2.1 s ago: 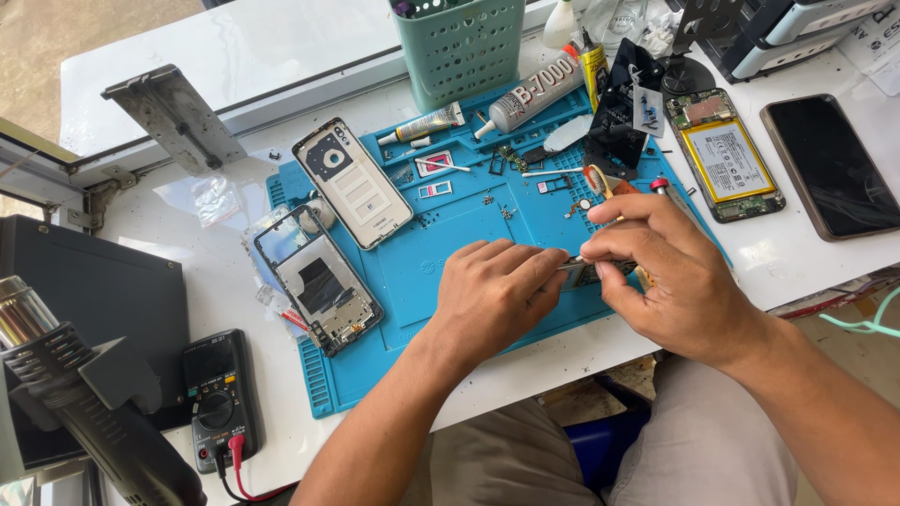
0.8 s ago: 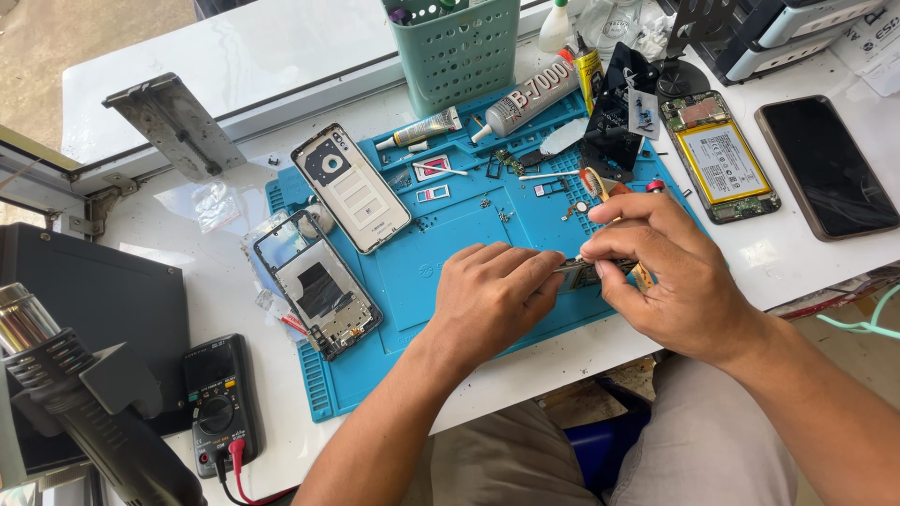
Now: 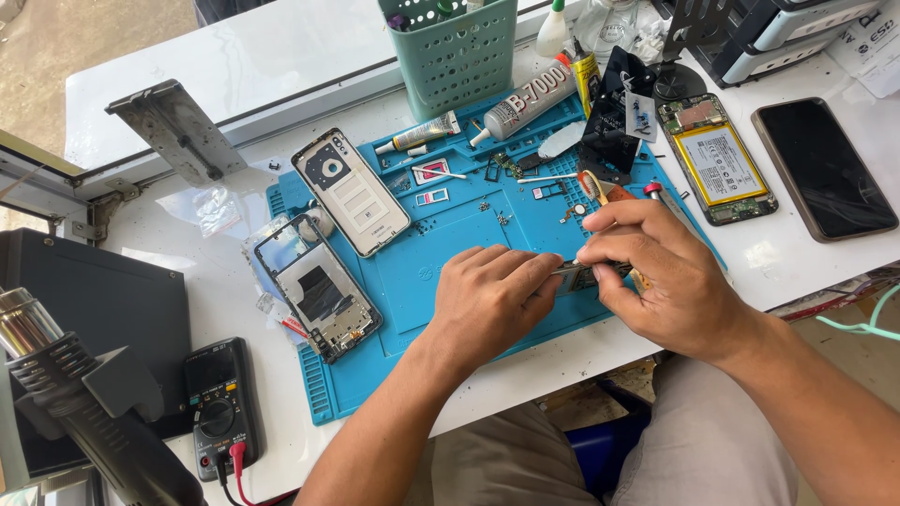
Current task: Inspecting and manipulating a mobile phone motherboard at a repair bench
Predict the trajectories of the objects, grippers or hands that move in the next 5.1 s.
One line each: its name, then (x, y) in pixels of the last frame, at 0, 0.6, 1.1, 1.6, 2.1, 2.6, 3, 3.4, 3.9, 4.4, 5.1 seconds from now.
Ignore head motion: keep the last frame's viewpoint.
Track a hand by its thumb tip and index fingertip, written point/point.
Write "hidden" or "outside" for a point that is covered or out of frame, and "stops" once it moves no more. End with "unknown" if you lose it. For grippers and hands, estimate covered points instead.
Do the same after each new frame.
right hand: (601, 260)/(585, 254) (601, 260)/(585, 254) (600, 261)/(585, 255) (600, 261)/(588, 255) (602, 259)/(588, 254) (600, 259)/(589, 246) (620, 270)/(615, 248) (704, 394)/(711, 397) (827, 419)/(808, 395) (839, 449)/(826, 425) (814, 469)/(794, 437)

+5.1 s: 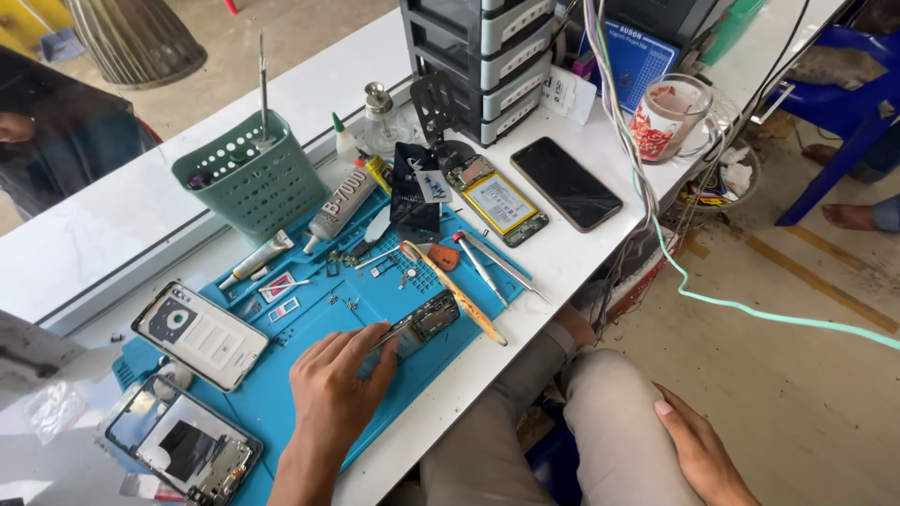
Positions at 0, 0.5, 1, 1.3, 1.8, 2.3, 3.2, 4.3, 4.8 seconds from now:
opened phone chassis with exposed motherboard: (408, 332) (409, 328) (400, 332) (401, 334) (401, 336) (403, 340) (402, 335) (399, 324) (395, 319)
left hand: (396, 342)/(391, 329) (397, 342)/(390, 327) (392, 340)/(386, 329) (393, 342)/(387, 330) (396, 346)/(388, 341) (400, 352)/(388, 347) (400, 346)/(387, 336) (397, 336)/(384, 332) (391, 331)/(379, 323)
right hand: (662, 403)/(648, 383) (598, 390)/(591, 396) (575, 384)/(578, 374) (588, 384)/(586, 377) (584, 381)/(579, 372) (587, 383)/(587, 367) (707, 104)/(707, 108) (603, 57)/(602, 50) unknown

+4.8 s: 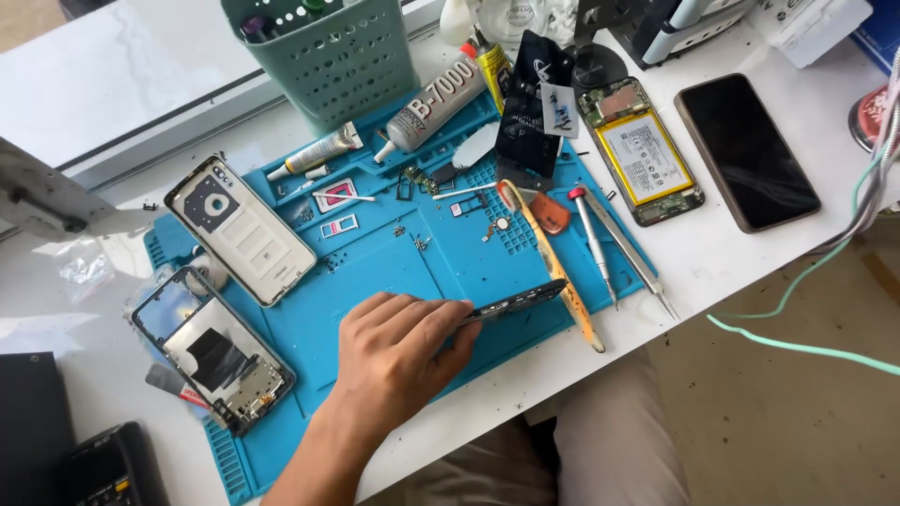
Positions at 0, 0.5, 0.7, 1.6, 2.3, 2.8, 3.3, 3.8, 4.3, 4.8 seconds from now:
opened phone chassis with exposed motherboard: (492, 311) (491, 308) (491, 311) (493, 318) (489, 324) (496, 327) (489, 334) stops
left hand: (482, 324)/(471, 311) (483, 322)/(472, 309) (482, 326)/(474, 310) (487, 335)/(481, 315) (482, 341)/(472, 322) (486, 334)/(475, 321) (469, 333)/(465, 323) (475, 347)/(464, 335) stops

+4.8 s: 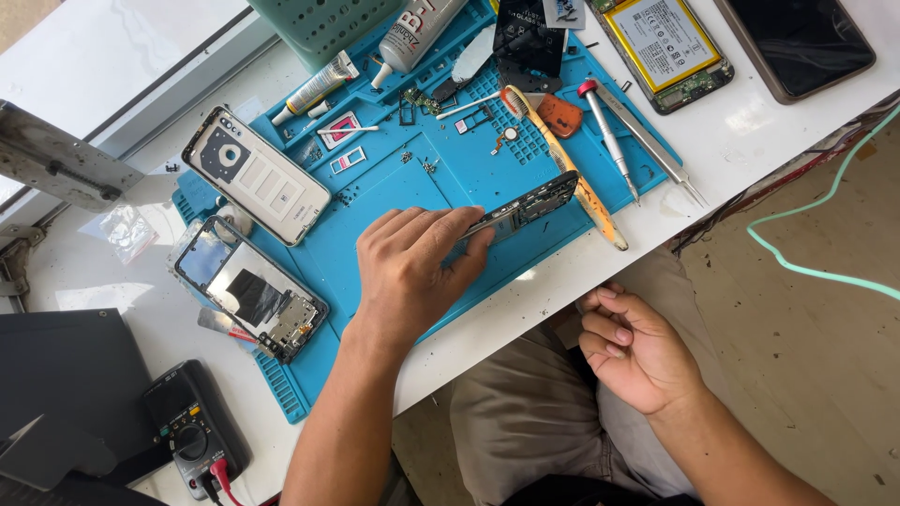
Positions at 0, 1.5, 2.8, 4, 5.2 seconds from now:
left hand: (487, 225)/(484, 213) (508, 259)/(508, 240) (483, 253)/(486, 257) (490, 256)/(487, 258) (492, 252)/(485, 252)
right hand: (601, 297)/(608, 287) (544, 257)/(575, 269) (515, 273)/(541, 279) (507, 249)/(500, 255) (509, 249)/(496, 251)

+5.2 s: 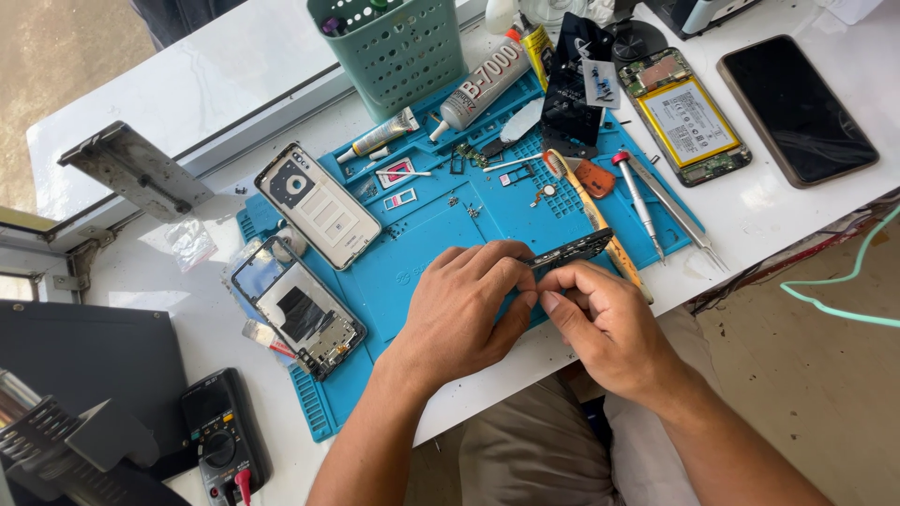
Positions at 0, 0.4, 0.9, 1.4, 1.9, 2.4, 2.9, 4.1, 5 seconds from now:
left hand: (533, 292)/(526, 291) (532, 291)/(527, 290) (534, 290)/(531, 284) (526, 290)/(522, 287) (526, 291)/(520, 295) (527, 294)/(517, 299) (526, 298)/(516, 299) (522, 298)/(521, 291) (516, 302)/(522, 293)
right hand: (547, 291)/(534, 292) (540, 290)/(536, 296) (537, 287)/(532, 298) (532, 295)/(532, 306) (527, 300)/(530, 309) (525, 303)/(534, 314) (537, 302)/(523, 298) (539, 296)/(527, 304) (550, 293)/(536, 295)

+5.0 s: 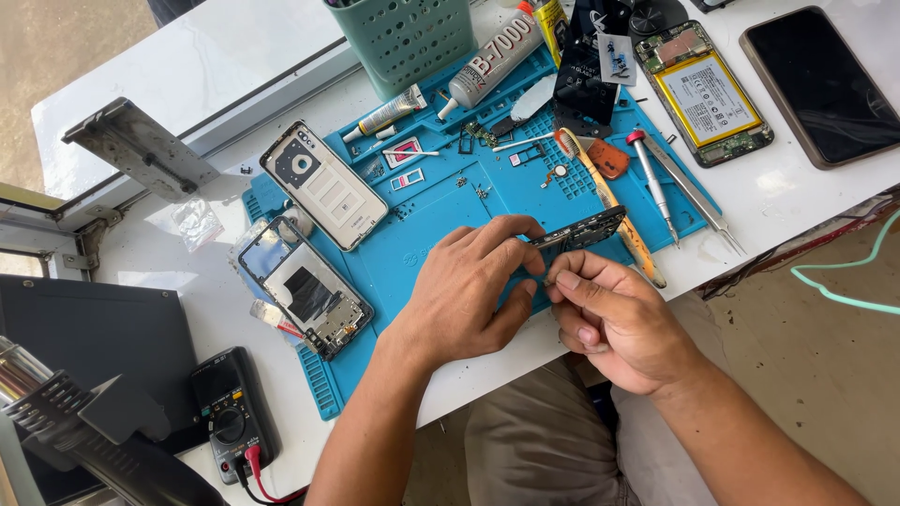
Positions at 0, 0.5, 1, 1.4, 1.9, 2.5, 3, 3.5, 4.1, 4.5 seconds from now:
left hand: (530, 283)/(536, 274) (535, 287)/(533, 277) (534, 280)/(530, 276) (534, 279)/(531, 269) (539, 274)/(543, 272) (527, 267)/(527, 272) (522, 268)/(520, 275) (523, 269)/(517, 278) (530, 278)/(524, 277) (550, 281)/(543, 269)
right hand: (564, 275)/(549, 277) (559, 277)/(546, 270) (563, 279)/(545, 272) (570, 280)/(548, 272) (555, 278)/(546, 287) (546, 275)/(535, 282) (535, 277)/(529, 281) (534, 283)/(539, 294) (564, 276)/(551, 275) (569, 280)/(562, 285)

